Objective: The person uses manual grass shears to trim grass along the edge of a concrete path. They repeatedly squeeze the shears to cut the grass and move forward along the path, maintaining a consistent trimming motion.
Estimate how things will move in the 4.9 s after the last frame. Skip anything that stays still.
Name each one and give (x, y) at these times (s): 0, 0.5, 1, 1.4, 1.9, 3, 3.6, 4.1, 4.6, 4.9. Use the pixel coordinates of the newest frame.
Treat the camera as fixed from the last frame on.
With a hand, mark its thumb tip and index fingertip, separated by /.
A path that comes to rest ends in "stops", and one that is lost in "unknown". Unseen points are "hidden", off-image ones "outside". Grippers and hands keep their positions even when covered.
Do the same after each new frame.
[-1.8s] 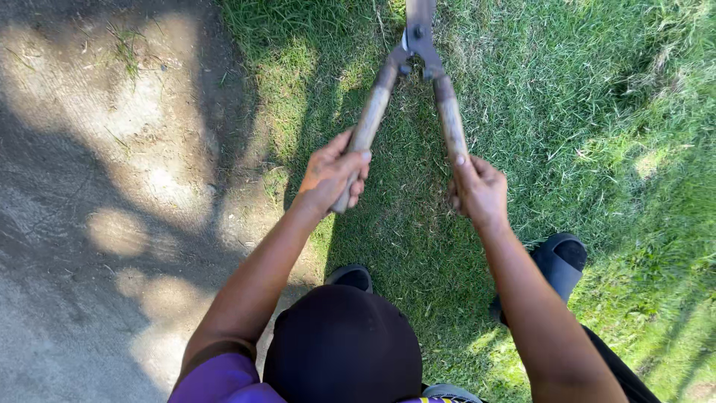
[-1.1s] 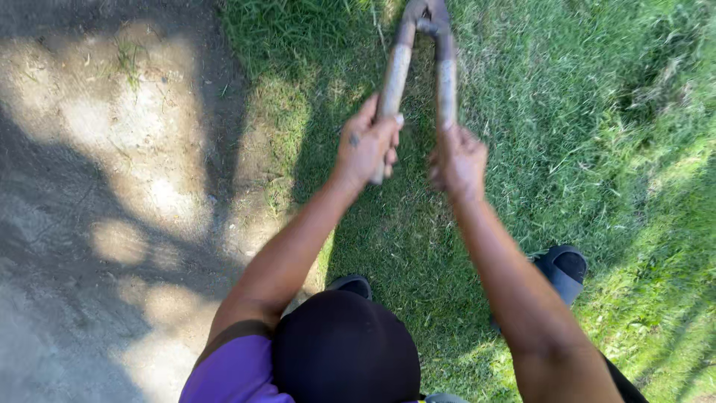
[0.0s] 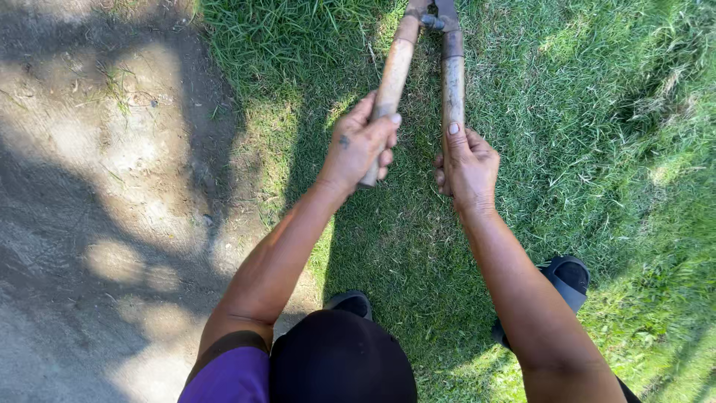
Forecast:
wooden-handled grass shears: (434, 13) (437, 0) (484, 106) (434, 101) (440, 87) (391, 131) (388, 119) (397, 122) (393, 95) (405, 62)
left hand: (397, 112)/(391, 82) (410, 103)/(400, 70) (411, 199)/(406, 155) (384, 211)/(381, 175) (392, 199)/(387, 163) (363, 247)/(357, 210) (351, 237)/(349, 200) (355, 237)/(352, 199) (364, 208)/(361, 174) (372, 186)/(371, 156)
right hand: (458, 122)/(447, 130) (450, 109)/(439, 126) (460, 208)/(451, 211) (432, 209)/(428, 216) (443, 200)/(433, 203) (423, 231)/(419, 228) (429, 219)/(426, 211) (427, 227)/(427, 214) (427, 204)/(424, 196) (427, 181)/(424, 171)

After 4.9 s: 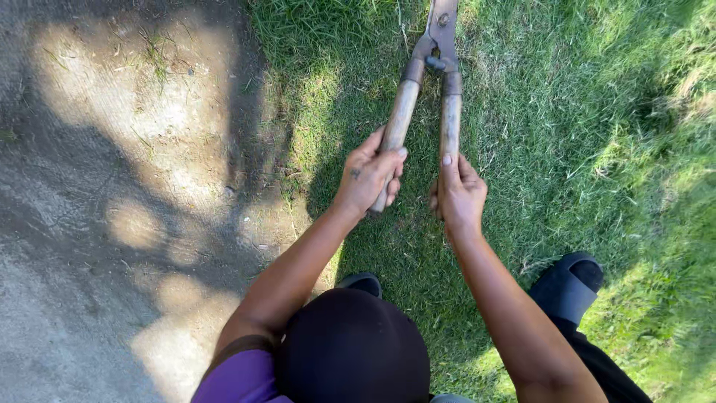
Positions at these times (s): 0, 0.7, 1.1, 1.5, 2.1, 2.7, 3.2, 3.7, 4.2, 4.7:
wooden-handled grass shears: (440, 41) outside outside outside outside outside (468, 30) outside outside outside
left hand: (399, 159)/(398, 132) (412, 112)/(409, 88) (402, 87)/(397, 59) (416, 85)/(407, 58) (437, 23)/outside (420, 102)/(410, 63) (408, 130)/(405, 100) (414, 65)/(409, 41) (451, 20)/(447, 8) (451, 66)/(449, 33)
right hand: (449, 161)/(445, 154) (461, 116)/(459, 111) (497, 103)/(506, 88) (481, 99)/(486, 86) (511, 51)/(517, 41) (511, 111)/(515, 96) (491, 143)/(495, 129) (513, 83)/(518, 72) (517, 52)/(523, 40) (529, 90)/(530, 81)

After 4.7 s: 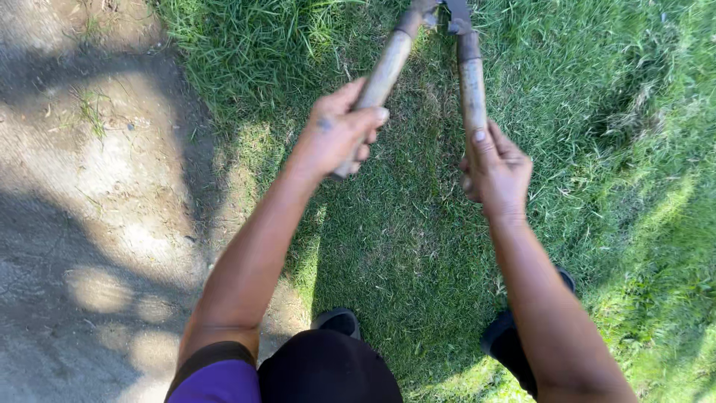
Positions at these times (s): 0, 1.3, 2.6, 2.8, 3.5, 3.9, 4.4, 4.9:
wooden-handled grass shears: (447, 8) (493, 16) (476, 66) (468, 34) (444, 79) (441, 67) (463, 48) (464, 84)
left hand: (391, 114)/(387, 77) (426, 71)/(416, 42) (445, 166)/(435, 154) (435, 148)/(425, 136) (441, 195)/(431, 188) (450, 185)/(442, 185) (464, 166)/(456, 163) (485, 207)/(472, 202)
right hand: (476, 127)/(479, 114) (500, 96)/(495, 92) (457, 174)/(454, 185) (485, 162)/(495, 160) (487, 166)/(486, 187) (515, 137)/(513, 155) (540, 111)/(536, 130) (533, 161)/(530, 179)

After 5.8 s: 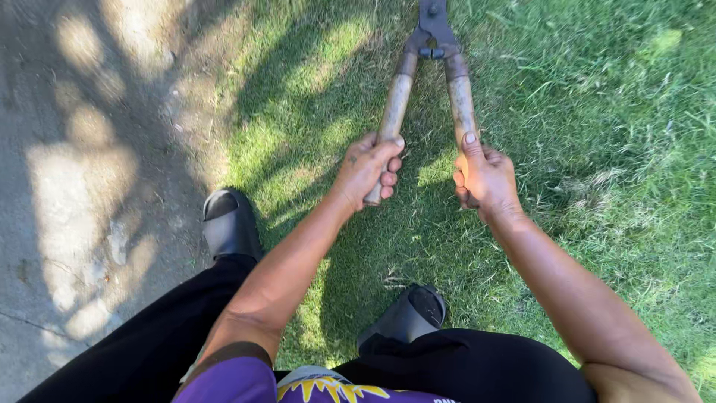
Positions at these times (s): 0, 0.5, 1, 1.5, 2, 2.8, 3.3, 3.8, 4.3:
wooden-handled grass shears: (433, 29) (459, 14) (480, 14) (445, 3) (442, 30) (415, 24) (418, 15) (419, 6) (526, 27)
left hand: (403, 141)/(400, 142) (408, 98)/(404, 99) (397, 88)/(395, 90) (395, 98)/(392, 100) (412, 140)/(406, 139) (376, 132)/(374, 129) (386, 119)/(381, 119) (401, 116)/(394, 121) (462, 126)/(452, 110)
right hand: (466, 133)/(459, 160) (479, 96)/(470, 127) (504, 90)/(493, 121) (494, 91)/(487, 117) (466, 136)/(459, 160) (470, 119)/(469, 141) (468, 113)/(467, 130) (451, 106)/(448, 134) (504, 136)/(476, 163)

